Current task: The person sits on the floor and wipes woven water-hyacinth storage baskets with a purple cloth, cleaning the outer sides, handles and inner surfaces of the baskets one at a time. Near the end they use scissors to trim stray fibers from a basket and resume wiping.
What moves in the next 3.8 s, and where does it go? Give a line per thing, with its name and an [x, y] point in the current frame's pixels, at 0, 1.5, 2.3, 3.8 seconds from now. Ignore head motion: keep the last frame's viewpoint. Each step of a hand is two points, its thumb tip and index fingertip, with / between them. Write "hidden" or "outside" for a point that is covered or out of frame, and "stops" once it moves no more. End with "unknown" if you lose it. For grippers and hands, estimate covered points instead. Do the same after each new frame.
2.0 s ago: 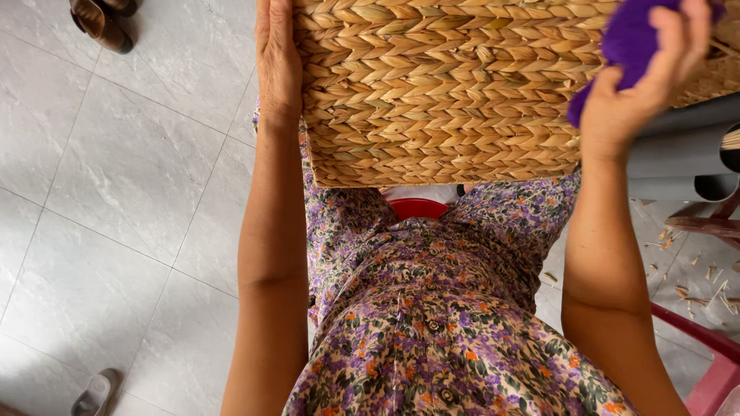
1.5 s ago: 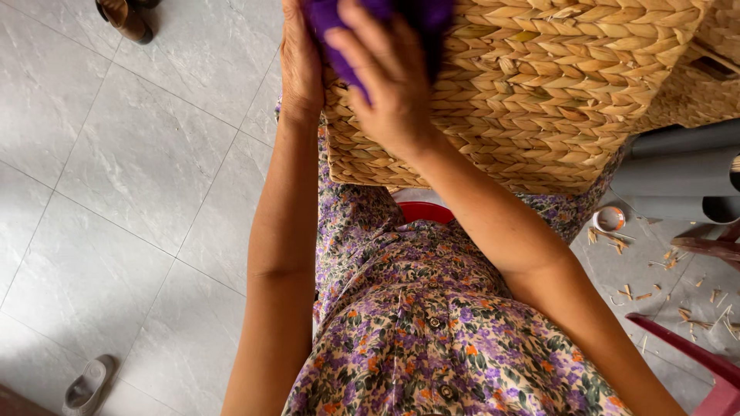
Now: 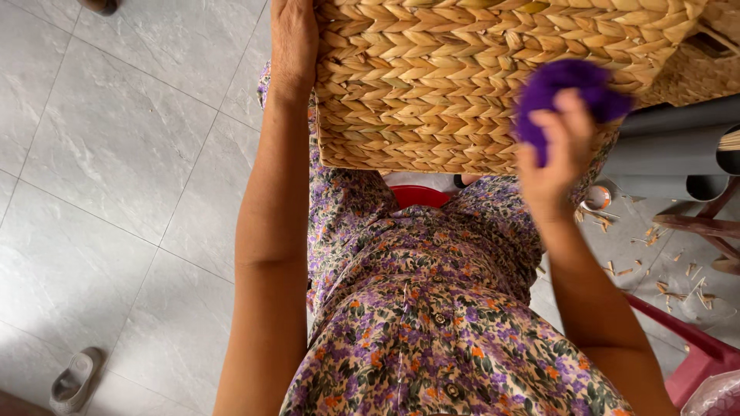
woven water-hyacinth basket: [486, 75] [497, 51] [475, 56] [461, 73]
purple cloth: [567, 102] [452, 120] [550, 51] [499, 93]
right hand: [534, 136]/[542, 115] [440, 143]/[437, 133] [505, 68]/[532, 40] [476, 118]/[474, 101]

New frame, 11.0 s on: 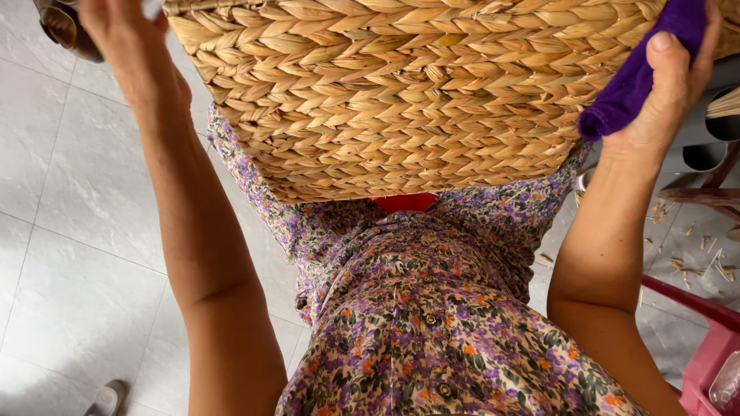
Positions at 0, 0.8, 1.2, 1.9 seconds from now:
woven water-hyacinth basket: [422, 87] [426, 59] [413, 55] [410, 98]
purple cloth: [638, 72] [654, 108] [605, 120] [632, 114]
left hand: outside outside [202, 42]/[177, 14] [241, 129]/[198, 71]
right hand: [661, 46]/outside [718, 54]/outside [651, 90]/[642, 44] [651, 116]/[646, 74]

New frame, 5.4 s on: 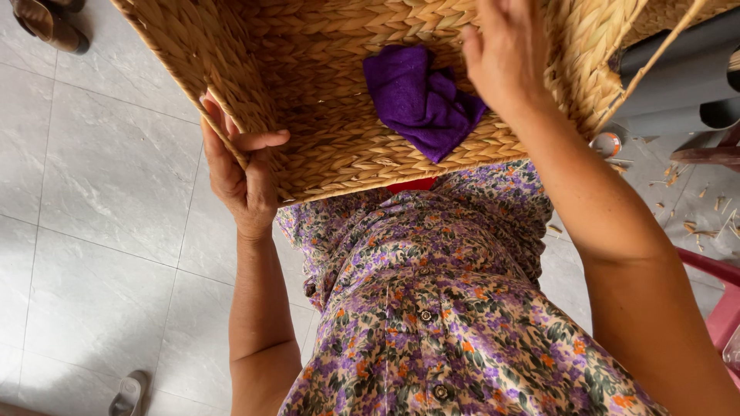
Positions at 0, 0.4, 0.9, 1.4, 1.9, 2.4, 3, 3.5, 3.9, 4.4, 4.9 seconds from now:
woven water-hyacinth basket: [410, 75] [414, 79] [424, 81] [422, 78] [404, 40] [372, 44] [375, 32] [395, 31] [386, 30] [394, 23] [396, 20]
purple cloth: [421, 102] [412, 95] [337, 131] [496, 90] [337, 131] [388, 99] [501, 78] [337, 128] [470, 75] [391, 99] [335, 124]
left hand: [258, 157]/[201, 107] [261, 161]/[208, 103] [263, 156]/[221, 105] [265, 154]/[229, 108] [259, 153]/[228, 99] [266, 148]/[230, 97] [270, 142]/[232, 87] [269, 129]/[228, 75] [271, 130]/[230, 74] [266, 129]/[225, 71] [266, 123]/[227, 65]
right hand: [453, 45]/outside [420, 116]/[411, 82] [342, 148]/[333, 120] [492, 100]/[483, 68] [366, 139]/[332, 108] [395, 120]/[384, 81] [496, 93]/[483, 46] [357, 134]/[326, 108] [477, 92]/[462, 53] [420, 113]/[389, 86] [355, 129]/[326, 99]

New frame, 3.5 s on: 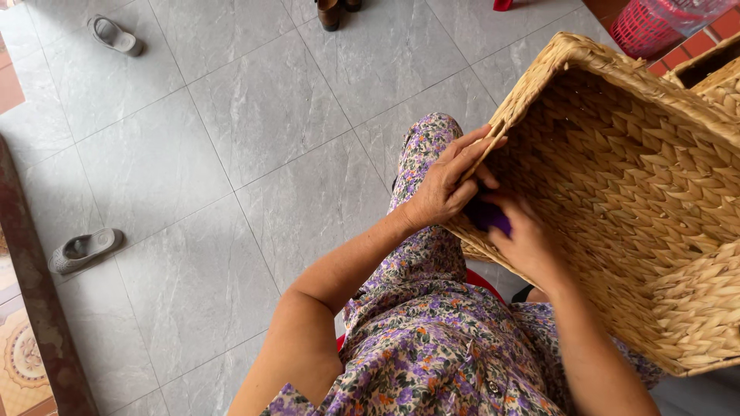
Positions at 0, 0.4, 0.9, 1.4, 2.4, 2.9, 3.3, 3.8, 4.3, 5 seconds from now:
woven water-hyacinth basket: [624, 202] [620, 197] [629, 198] [632, 197] [632, 197] [628, 195] [624, 182] [629, 191] [643, 184] [625, 170]
purple cloth: [490, 217] [598, 265] [536, 231] [492, 213] [522, 227] [506, 222] [603, 265] [480, 215] [626, 280] [565, 262]
left hand: [467, 181]/[494, 138] [467, 182]/[495, 138] [466, 179]/[496, 134] [469, 176]/[499, 133] [470, 178]/[503, 134] [471, 180]/[505, 140] [471, 182]/[506, 143] [475, 178]/[507, 140] [488, 166]/[521, 130] [719, 73]/outside
right hand: [499, 232]/[495, 199] [595, 280]/[603, 247] [549, 258]/[541, 223] [501, 228]/[502, 195] [533, 249]/[526, 218] [507, 237]/[510, 209] [605, 285]/[603, 252] [478, 223]/[484, 189] [626, 288]/[635, 256] [561, 282]/[569, 251]

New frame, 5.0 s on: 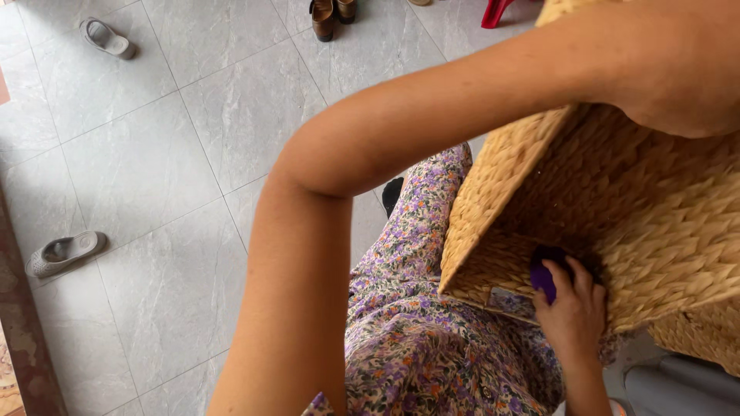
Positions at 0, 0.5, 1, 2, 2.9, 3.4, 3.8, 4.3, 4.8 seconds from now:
woven water-hyacinth basket: [601, 185] [607, 170] [614, 175] [619, 172] [627, 178] [623, 174] stops
purple cloth: [547, 273] [542, 274] [545, 272] [552, 267] [495, 254] [529, 259] [520, 259] [490, 255] [492, 256]
left hand: [684, 97]/[713, 96] [553, 156]/[557, 73] [541, 188]/[577, 126] [538, 190]/[573, 123] [552, 179]/[586, 118] [546, 182]/[579, 121] stops
right hand: [543, 293]/[551, 262] [536, 290]/[546, 267] [473, 252]/[482, 227] [545, 282]/[550, 253] [487, 258]/[494, 233] [522, 271]/[527, 246] [526, 279]/[527, 250] [483, 261]/[488, 239] [487, 257]/[490, 236]

